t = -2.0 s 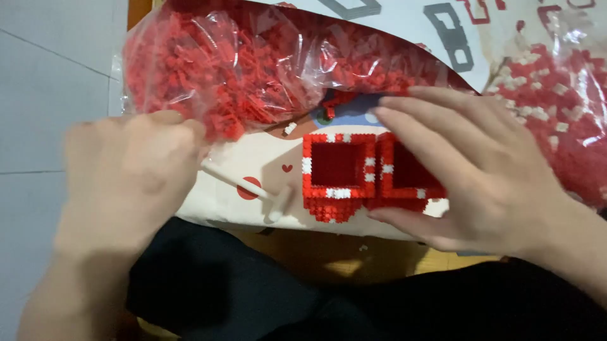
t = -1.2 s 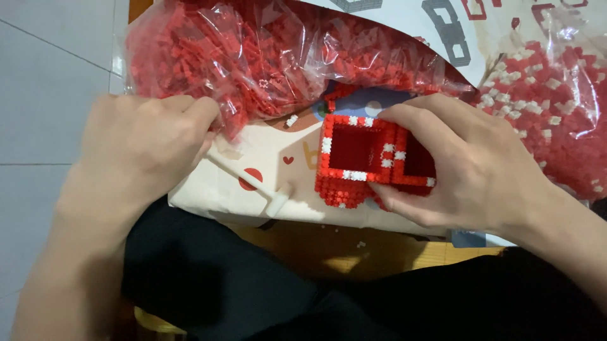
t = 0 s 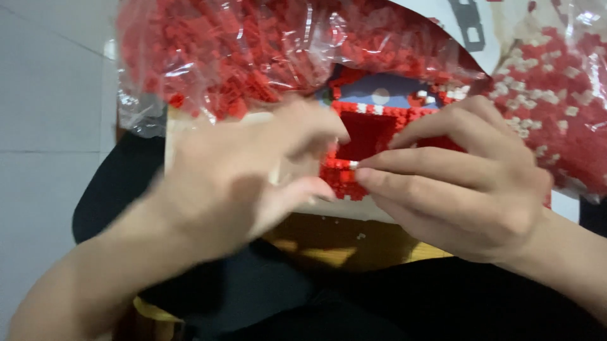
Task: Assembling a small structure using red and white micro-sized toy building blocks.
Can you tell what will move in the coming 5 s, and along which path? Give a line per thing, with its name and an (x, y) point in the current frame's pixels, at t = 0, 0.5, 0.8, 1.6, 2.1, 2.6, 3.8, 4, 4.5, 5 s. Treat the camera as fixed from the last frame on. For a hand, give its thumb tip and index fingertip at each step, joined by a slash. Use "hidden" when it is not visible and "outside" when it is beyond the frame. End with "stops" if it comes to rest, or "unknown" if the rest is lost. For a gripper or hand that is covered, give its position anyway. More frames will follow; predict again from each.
small white plastic hammer: (249, 167) (249, 167) (249, 167) (243, 199) (296, 232) stops
small red block piece: (341, 165) (344, 165) (343, 165) (345, 166) (343, 164) (345, 164) (426, 223) (433, 235) (432, 166) (448, 159)
left hand: (329, 191)/(338, 135) (205, 136)/(191, 140) (217, 144)/(203, 142) (204, 135)/(201, 141) (330, 178)/(332, 141) (335, 170)/(340, 145) (387, 191)/(387, 156) (391, 194)/(391, 163) (407, 183)/(409, 163) (411, 188)/(419, 147)
right hand: (367, 176)/(360, 173) (364, 160)/(360, 171) (363, 159)/(361, 172) (359, 162)/(364, 175) (368, 164)/(368, 171) (368, 167)/(361, 160) (442, 237)/(447, 217) (443, 235)/(457, 218) (432, 180)/(450, 152) (466, 182)/(481, 146)

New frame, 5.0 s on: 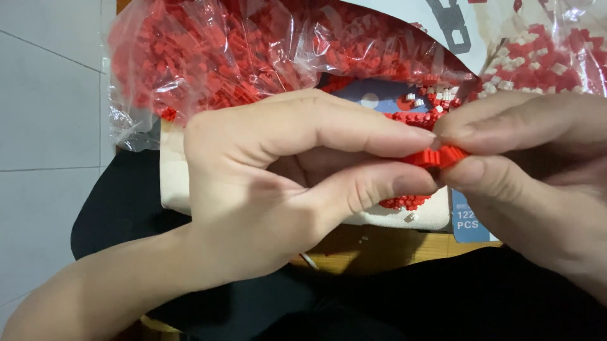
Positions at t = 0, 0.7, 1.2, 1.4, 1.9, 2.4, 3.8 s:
small red block piece: (437, 157) (437, 174) (440, 184) (438, 185) (459, 170) (467, 165) (449, 138)
left hand: (401, 188)/(407, 148) (409, 203)/(410, 164) (421, 212)/(417, 172) (420, 207)/(421, 175) (413, 187)/(439, 161) (426, 188)/(444, 159) (400, 169)/(410, 139)
right hand: (457, 179)/(471, 143) (439, 188)/(454, 157) (441, 198)/(447, 169) (442, 195)/(455, 164) (457, 200)/(497, 165) (461, 197)/(500, 165) unknown

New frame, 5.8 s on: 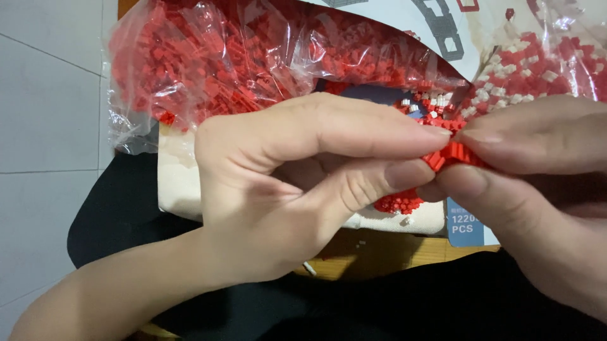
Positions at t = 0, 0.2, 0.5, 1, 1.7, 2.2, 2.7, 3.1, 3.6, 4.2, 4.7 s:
small red block piece: (451, 155) (439, 151) (421, 138) (419, 53) (462, 39) (466, 41) (449, 44) (450, 52) (438, 47) (448, 27) (438, 12)
left hand: (396, 174)/(401, 144) (396, 169)/(402, 140) (399, 156)/(403, 134) (404, 65)/(400, 43) (447, 49)/outside (433, 47)/outside (408, 66)/(431, 22) (414, 90)/(443, 62) (428, 115)/(457, 103) (453, 141)/(475, 146) (311, 338)/(304, 335)

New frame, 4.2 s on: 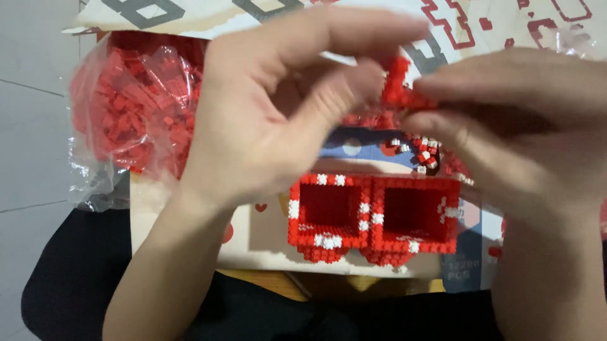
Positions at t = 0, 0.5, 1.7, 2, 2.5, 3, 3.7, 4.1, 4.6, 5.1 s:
small white plastic hammer: (272, 330) (272, 330) (189, 248) (207, 246) (207, 246) (207, 246) hidden hidden hidden hidden
small red block piece: (402, 90) (395, 71) (370, 152) (391, 128) (441, 88) (443, 97) (469, 82) (452, 58) (431, 71) (419, 46)
red and white L-shaped block strip: hidden hidden hidden hidden hidden outside (434, 176) (363, 200) (328, 185) (333, 179)
left hand: (408, 212)/(432, 215) outside (195, 255)/(193, 219) (200, 245)/(214, 244) (338, 259)/(346, 253) outside/(335, 334) (400, 187)/(412, 144) (327, 202)/(330, 186) (298, 186)/(303, 171) (298, 212)/(301, 157)
right hand: (415, 127)/(433, 84) (419, 79)/(429, 56) (387, 166)/(402, 154) (402, 146)/(422, 135) (441, 108)/(465, 100) (447, 116)/(473, 108) (484, 103)/(498, 80) (473, 85)/(472, 54) (470, 126)/(471, 92) (416, 108)/(417, 94)

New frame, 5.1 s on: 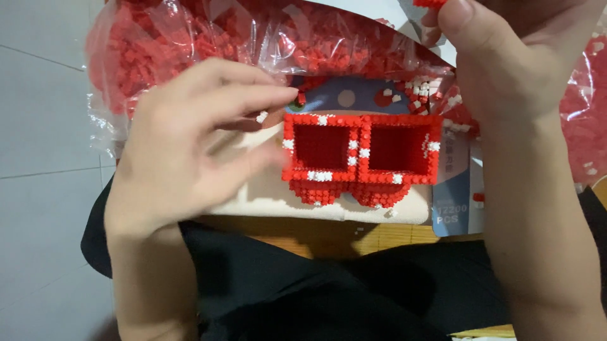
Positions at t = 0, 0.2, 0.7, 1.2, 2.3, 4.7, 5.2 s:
red and white hollow block tower: (322, 156) (322, 156) (321, 154) (322, 156) (309, 165) (300, 155) (299, 157)
red and white L-shaped block strip: (322, 120) (322, 120) (316, 121) (317, 121) (378, 113) (328, 148) (323, 151)
left hand: (288, 155)/(288, 96) (302, 203)/(301, 95) (303, 194)/(296, 109) (301, 197)/(302, 114) (360, 201)/(358, 124) (324, 179)/(307, 164) (307, 183)/(300, 172)
right hand: (423, 71)/(425, 56) (432, 73)/(434, 57) (468, 85)/(471, 69) (522, 103)/(527, 87) unknown

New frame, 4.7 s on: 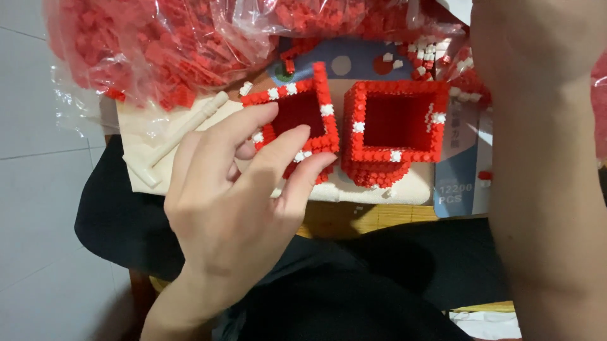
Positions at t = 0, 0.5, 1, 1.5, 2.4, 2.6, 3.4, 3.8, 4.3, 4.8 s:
red and white hollow block tower: (296, 125) (293, 128) (289, 132) (278, 131) (274, 114) (276, 113) (273, 114) (267, 112) (268, 128) (262, 128)
small red block piece: hidden hidden hidden (314, 65) (322, 29) (321, 32) (320, 45) (315, 41) (334, 29) (343, 15)
red and white L-shaped block strip: (326, 112) (320, 115) (324, 124) (317, 140) (296, 139) (312, 99) (306, 133) (295, 133) (287, 139) (282, 144)
left hand: (322, 149)/(303, 131) (302, 153)/(295, 140) (285, 169)/(281, 160) (271, 157)/(264, 147) (305, 164)/(273, 130) (291, 169)/(276, 141) (290, 159)/(272, 140) (276, 157)/(240, 69) (290, 193)/(301, 102) (302, 200)/(294, 65)

